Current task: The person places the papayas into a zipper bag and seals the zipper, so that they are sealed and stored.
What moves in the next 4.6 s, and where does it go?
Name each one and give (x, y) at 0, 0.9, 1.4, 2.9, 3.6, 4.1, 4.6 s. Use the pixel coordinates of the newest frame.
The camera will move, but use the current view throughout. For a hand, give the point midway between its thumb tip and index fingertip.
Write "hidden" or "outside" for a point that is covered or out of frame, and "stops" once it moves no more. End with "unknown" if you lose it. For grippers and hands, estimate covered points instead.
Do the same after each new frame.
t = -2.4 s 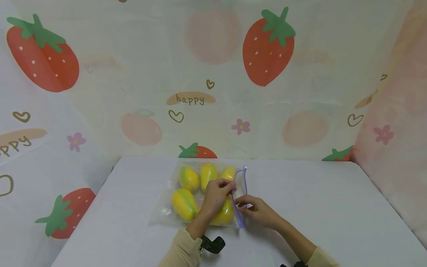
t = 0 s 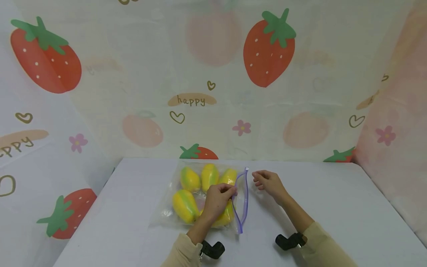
clear zipper bag with purple seal: (202, 198) (202, 198) (203, 200) (211, 201) stops
left hand: (232, 184) (233, 185) (239, 192) (235, 152) (236, 155) (235, 155) (236, 158)
right hand: (248, 171) (241, 168) (240, 165) (237, 161) (236, 158) (235, 159) (236, 163)

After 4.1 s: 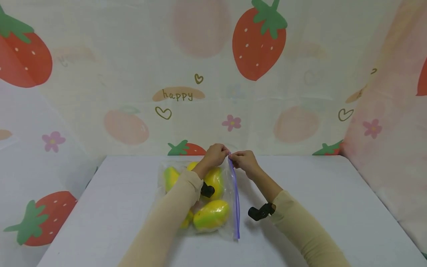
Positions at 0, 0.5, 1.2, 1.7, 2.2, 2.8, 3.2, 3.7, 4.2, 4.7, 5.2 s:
right hand: (226, 155) (226, 159) (225, 164) (226, 161) (224, 158) (224, 159) (225, 158) (224, 157) (221, 162) (221, 161) (224, 167)

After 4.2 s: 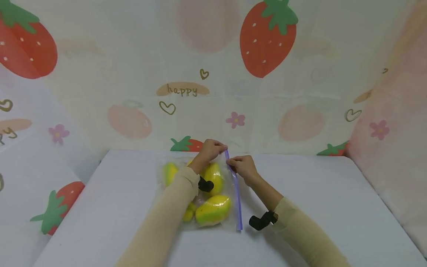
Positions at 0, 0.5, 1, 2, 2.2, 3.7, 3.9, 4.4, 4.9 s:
right hand: (224, 159) (224, 158) (226, 164) (230, 220) (230, 222) (235, 226) (235, 226) (236, 227) (237, 224)

